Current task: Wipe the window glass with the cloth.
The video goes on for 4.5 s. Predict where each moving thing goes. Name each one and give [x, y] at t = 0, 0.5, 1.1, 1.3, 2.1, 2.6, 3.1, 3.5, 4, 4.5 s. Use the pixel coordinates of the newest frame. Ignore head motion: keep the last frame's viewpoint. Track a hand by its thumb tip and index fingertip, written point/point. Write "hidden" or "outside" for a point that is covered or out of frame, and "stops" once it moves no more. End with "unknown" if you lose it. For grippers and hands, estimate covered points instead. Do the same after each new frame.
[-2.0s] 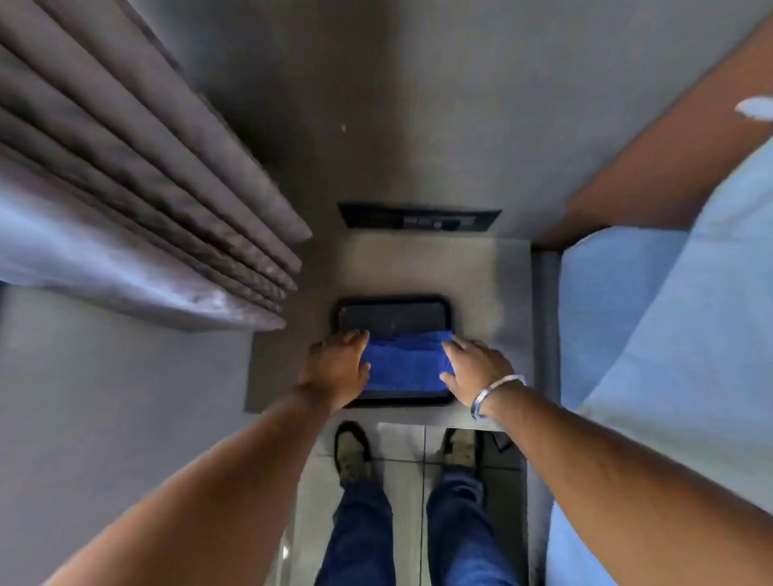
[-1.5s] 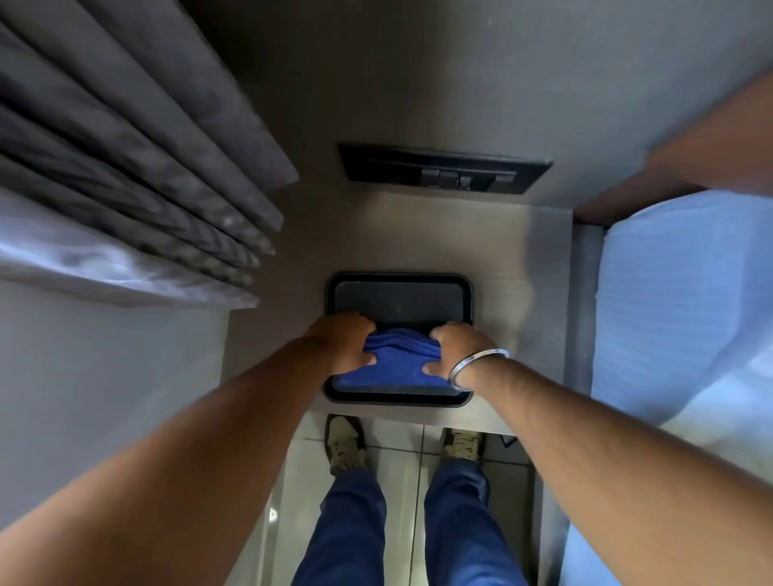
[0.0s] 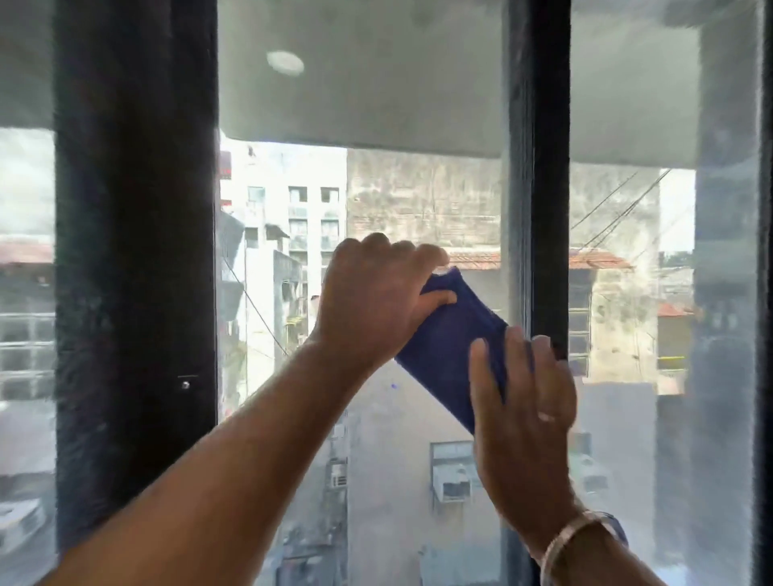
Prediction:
blue cloth: [465, 356] [463, 339] [382, 348] [462, 431] [393, 495] [403, 494] [409, 475] [403, 411] [375, 402] [395, 383]
left hand: [452, 292]/[432, 264] [264, 335]/[213, 279] [257, 338]/[217, 279] stops
right hand: [499, 384]/[488, 334] [440, 363]/[431, 304] [335, 368]/[324, 311] [426, 440]/[413, 388] [368, 509]/[318, 487] [377, 511]/[335, 475] [379, 486]/[345, 443] [352, 415]/[348, 356] [340, 413]/[311, 364] [358, 382]/[329, 343]

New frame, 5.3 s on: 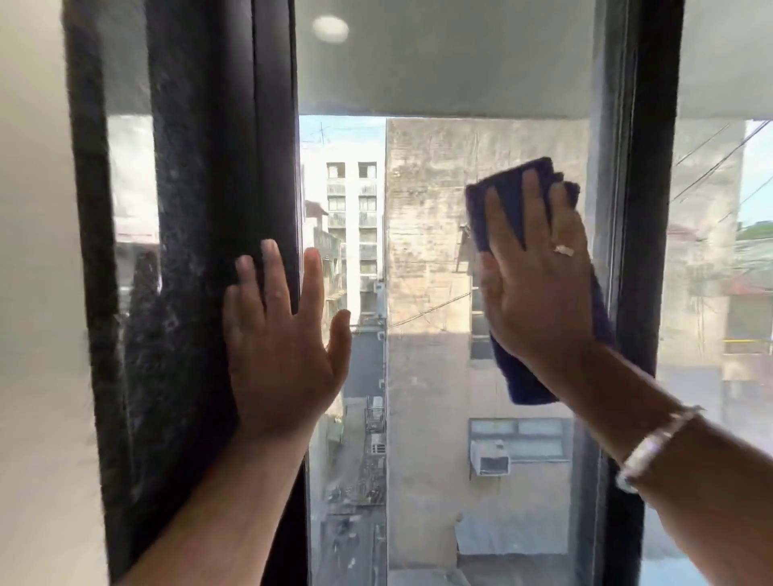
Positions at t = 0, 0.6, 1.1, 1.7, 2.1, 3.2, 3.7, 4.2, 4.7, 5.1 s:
blue cloth: [537, 280] [552, 306] [452, 368] [419, 368] [416, 380] [481, 231] [524, 206] [504, 322] [567, 367] outside
left hand: [335, 307]/[298, 252] [354, 172]/[305, 93] [353, 175]/[310, 100] [352, 174]/[312, 100] [350, 175]/[312, 101] [348, 174]/[314, 99] [347, 175]/[313, 101] [348, 174]/[313, 101] [396, 197]/[364, 112] [730, 212]/[715, 115]
right hand: [491, 245]/[503, 189] [495, 287]/[503, 229] [406, 370]/[363, 343] [379, 394]/[328, 362] [370, 413]/[325, 380] [435, 213]/[431, 138] [482, 184]/[479, 116] [457, 313]/[433, 256] [551, 325]/[577, 264] outside

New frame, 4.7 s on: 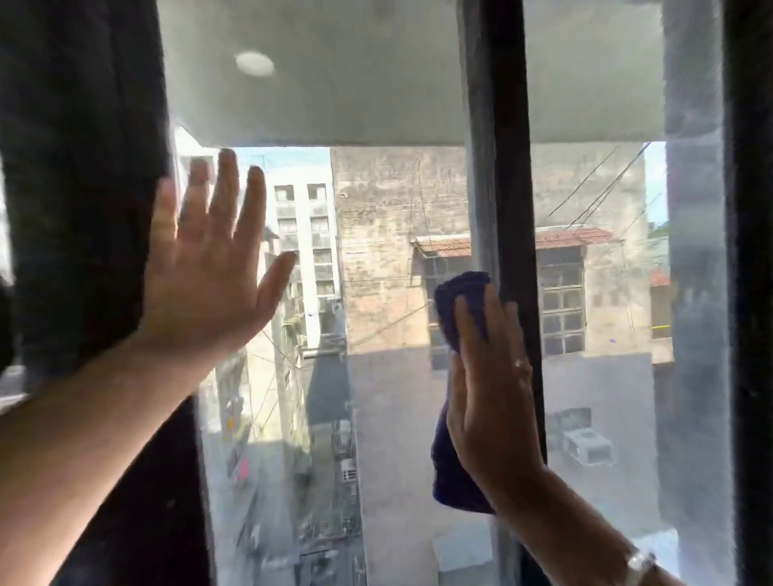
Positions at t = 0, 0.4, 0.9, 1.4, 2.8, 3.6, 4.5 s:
blue cloth: [466, 393] [730, 360] [622, 329] [657, 326] [627, 394] [646, 361] [668, 293]
left hand: [290, 243]/[249, 164] [592, 238]/[570, 155] [599, 234]/[574, 154] [607, 238]/[582, 159] [588, 244]/[538, 167] [601, 245]/[536, 166] [603, 247]/[540, 166]
right hand: [452, 352]/[466, 295] [740, 314]/[758, 273] [583, 305]/[591, 259] [625, 293]/[642, 249] [602, 379]/[595, 333] [619, 330]/[629, 287] [654, 255]/[669, 210]

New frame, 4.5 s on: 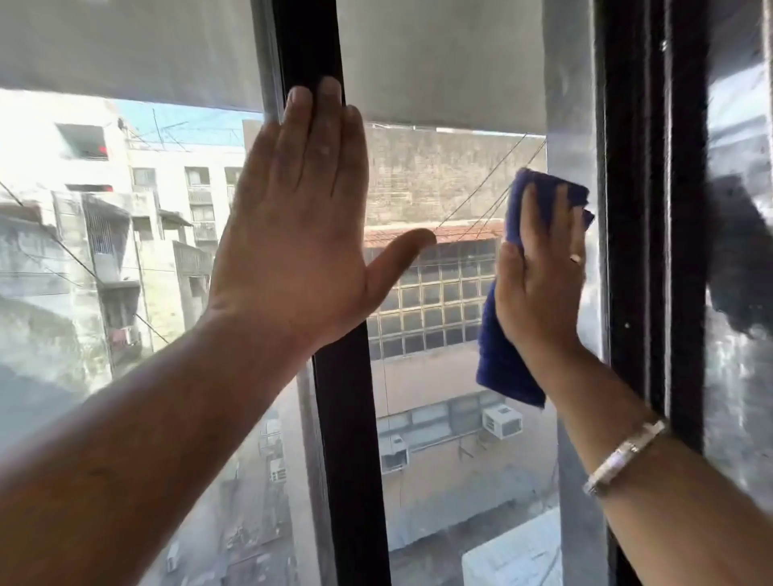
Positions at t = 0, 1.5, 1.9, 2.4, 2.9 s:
blue cloth: [529, 288] [522, 390] [558, 412] [461, 438] [512, 556]
left hand: [430, 226]/[342, 99] [413, 339]/[338, 236] [411, 339]/[336, 236] [445, 392]/[447, 309] [471, 485]/[466, 473]
right hand: [513, 241]/[531, 186] [489, 353]/[500, 301] [535, 385]/[531, 328] [445, 422]/[449, 353] [532, 576]/[539, 568]

